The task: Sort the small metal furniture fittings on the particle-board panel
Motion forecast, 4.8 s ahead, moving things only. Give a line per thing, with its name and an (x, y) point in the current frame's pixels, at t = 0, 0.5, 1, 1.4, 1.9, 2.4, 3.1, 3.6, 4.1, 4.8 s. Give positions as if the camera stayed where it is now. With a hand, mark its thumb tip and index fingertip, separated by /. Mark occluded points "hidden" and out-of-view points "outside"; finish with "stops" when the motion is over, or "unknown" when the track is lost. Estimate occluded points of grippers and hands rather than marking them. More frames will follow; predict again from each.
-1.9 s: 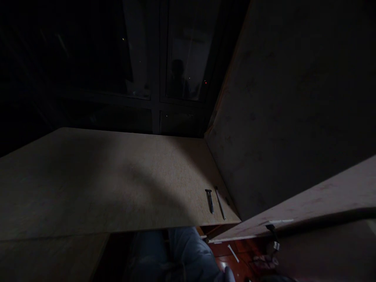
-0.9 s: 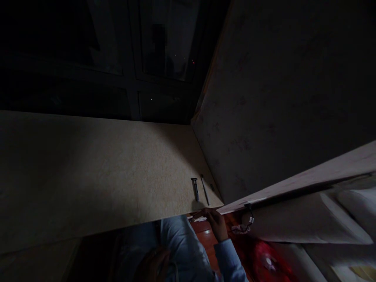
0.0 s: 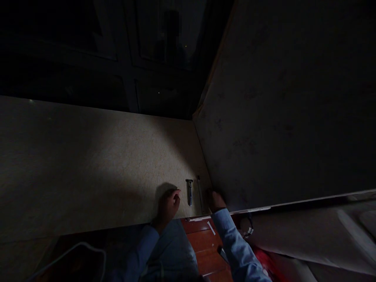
dark razor handle with T-shaped head: (189, 192) (189, 192) (189, 192) (189, 192) (185, 192) (179, 191) (180, 193) (177, 192) stops
slim gray toothbrush: (200, 193) (200, 193) (200, 193) (197, 192) (188, 195) (183, 191) stops
right hand: (210, 197)/(206, 194) (207, 184)/(201, 180) (204, 184)/(202, 182) (206, 192)/(199, 190) (196, 198)/(191, 196) (189, 205)/(184, 200) (191, 203)/(189, 199) (191, 199)/(188, 200) (194, 198)/(191, 197) (192, 204)/(190, 196)

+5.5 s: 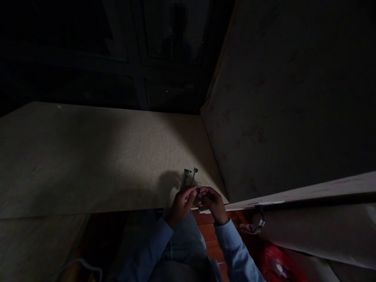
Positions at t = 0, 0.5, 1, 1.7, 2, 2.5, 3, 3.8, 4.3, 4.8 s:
small razor cartridge with teal strip: (199, 191) (197, 196) (197, 201) (200, 201) (197, 202) (196, 196) (199, 196) (198, 197) (197, 199) hidden
left hand: (195, 193)/(198, 188) (196, 193)/(198, 197) (198, 201)/(198, 201) (198, 200)/(198, 205) (195, 199)/(196, 206) (193, 195)/(195, 197) (196, 199)/(198, 198) (194, 197)/(195, 203) (195, 197)/(195, 206) (188, 192)/(191, 195)
right hand: (200, 196)/(200, 191) (197, 207)/(198, 195) (196, 210)/(198, 196) (201, 207)/(195, 199) (201, 205)/(196, 202) (199, 202)/(200, 199) (199, 203)/(200, 195) (198, 202)/(198, 195) (197, 201)/(193, 199) (199, 193)/(196, 190)

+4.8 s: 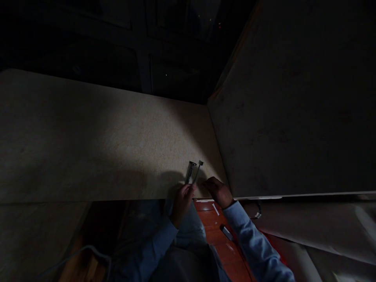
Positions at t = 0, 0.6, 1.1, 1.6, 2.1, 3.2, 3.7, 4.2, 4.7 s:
dark razor handle with T-shaped head: (190, 172) (190, 172) (190, 172) (190, 172) (190, 172) (190, 172) (178, 168) (128, 171) (135, 173)
small razor cartridge with teal strip: hidden hidden hidden hidden hidden (201, 180) (201, 179) (176, 173) (158, 174)
clear plastic cartridge tray: (203, 183) (202, 181) (202, 180) (202, 181) (202, 182) (202, 177) (202, 177) (177, 172) (158, 172)
left hand: (195, 185)/(196, 188) (181, 183)/(183, 182) (181, 185)/(183, 184) (181, 186)/(183, 185) (181, 187)/(184, 186) (190, 177)/(190, 172) (175, 174)/(177, 168) (130, 178)/(129, 172) (136, 178)/(136, 173)
right hand: (205, 186)/(201, 183) (205, 184)/(201, 182) (204, 184)/(201, 181) (205, 182)/(201, 179) (205, 187)/(201, 183) (204, 184)/(202, 175) (203, 185)/(201, 172) (177, 180)/(176, 167) (159, 178)/(157, 164)

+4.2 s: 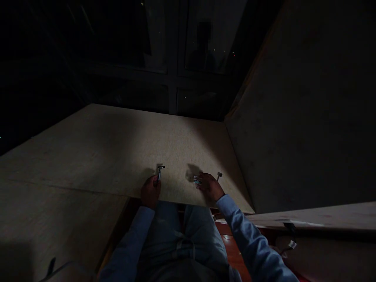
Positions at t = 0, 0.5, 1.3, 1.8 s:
dark razor handle with T-shaped head: (159, 175) (163, 177) (169, 174) (168, 174)
slim gray toothbrush: (217, 183) (217, 183) (207, 178) (190, 174)
small razor cartridge with teal strip: (197, 181) (181, 181) stops
clear plastic cartridge tray: (197, 180) (181, 179) stops
left hand: (159, 181)/(158, 176) (163, 182)/(163, 178) (169, 180)/(168, 175) (170, 180)/(168, 174)
right hand: (198, 187)/(197, 175) (181, 184)/(180, 171) (205, 181)/(204, 183) (190, 177)/(190, 176)

